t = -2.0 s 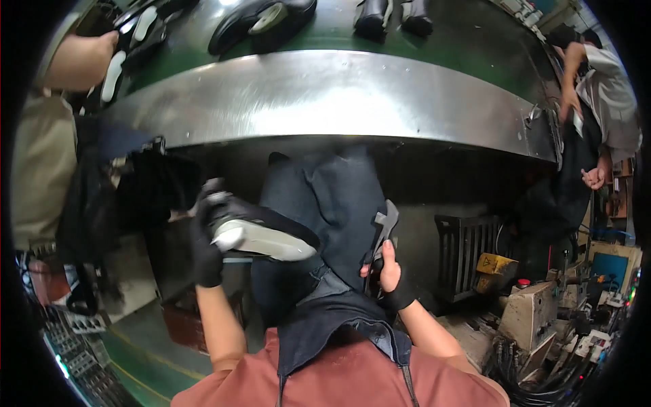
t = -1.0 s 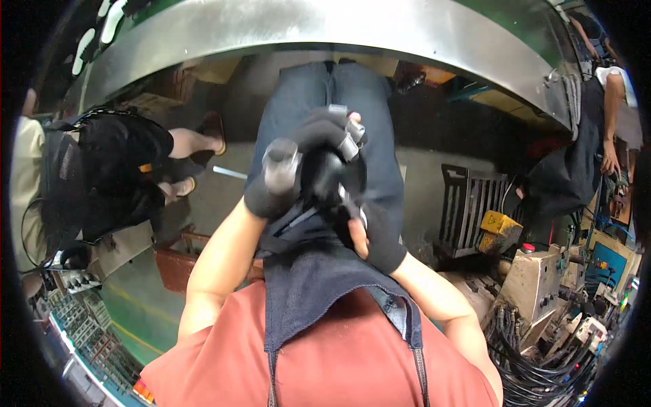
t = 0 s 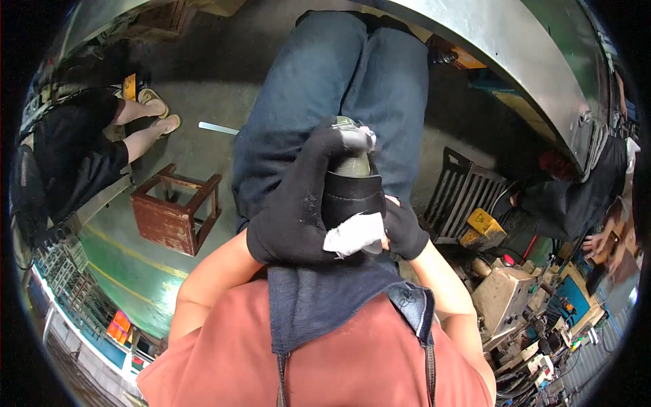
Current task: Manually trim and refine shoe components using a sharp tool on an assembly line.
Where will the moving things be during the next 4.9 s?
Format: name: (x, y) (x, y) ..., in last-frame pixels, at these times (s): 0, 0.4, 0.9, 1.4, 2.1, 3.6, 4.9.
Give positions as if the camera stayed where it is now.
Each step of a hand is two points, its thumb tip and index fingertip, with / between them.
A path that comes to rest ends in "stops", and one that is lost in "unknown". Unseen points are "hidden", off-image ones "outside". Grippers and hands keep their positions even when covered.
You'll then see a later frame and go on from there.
black leather shoe with white insole: (352, 188) (350, 193) (350, 192) (360, 121) (364, 110) (369, 109) (372, 106)
metal lasting pliers: (377, 243) (384, 257) (375, 255) (402, 107) (392, 107) (371, 159) (392, 177)
left hand: (371, 230)/(366, 144) (334, 213)/(332, 176) (336, 165)/(338, 136) (347, 132)/(332, 99) (362, 132)/(343, 77) (352, 173)/(326, 129) (356, 88)/(350, 72)
right hand: (361, 243)/(369, 217) (373, 249)/(385, 223) (368, 245)/(379, 219) (415, 103)/(393, 128) (399, 122)/(414, 124) (378, 189)/(382, 183) (398, 196)/(398, 199)

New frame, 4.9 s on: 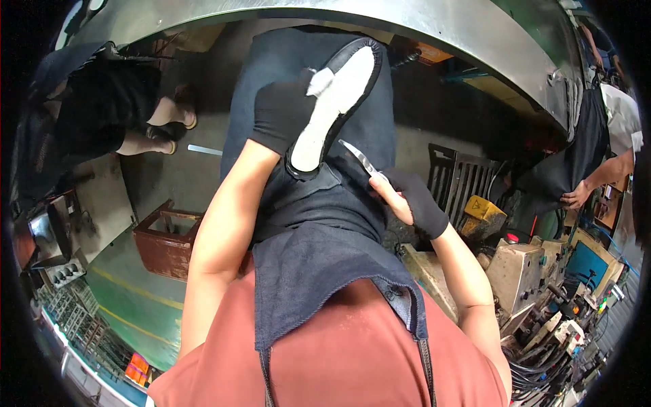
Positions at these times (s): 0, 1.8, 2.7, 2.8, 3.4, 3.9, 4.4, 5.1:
black leather shoe with white insole: (336, 105) (322, 96) outside outside outside hidden hidden hidden
metal lasting pliers: (366, 166) (348, 117) (355, 151) (355, 146) (354, 89) (345, 108) (367, 179) (335, 198)
black leather shoe with white insole: hidden hidden outside outside outside outside (303, 178) (291, 186)
left hand: (318, 92)/(311, 79) (319, 109)/(304, 75) outside outside outside outside (309, 126)/(317, 104) (289, 143)/(337, 140)
right hand: (374, 180)/(377, 186) (374, 138)/(384, 135) (363, 155)/(349, 177) (361, 147)/(347, 172) (361, 83)/(346, 113) (359, 110)/(350, 122) (367, 192)/(350, 208) (325, 218)/(327, 218)

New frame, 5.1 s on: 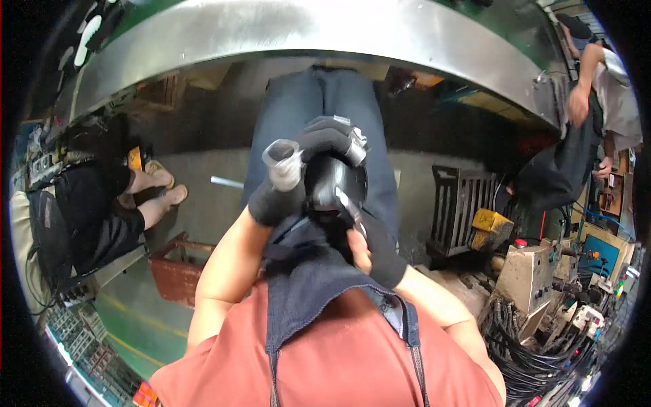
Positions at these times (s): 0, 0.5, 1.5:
metal lasting pliers: (353, 214) (356, 293) (372, 184)
black leather shoe with white insole: (334, 185) (312, 215) (327, 154)
left hand: (320, 161)/(355, 159) (332, 206)/(337, 179) (305, 154)/(309, 136)
right hand: (346, 231)/(347, 232) (357, 292)/(361, 268) (365, 180)/(359, 192)

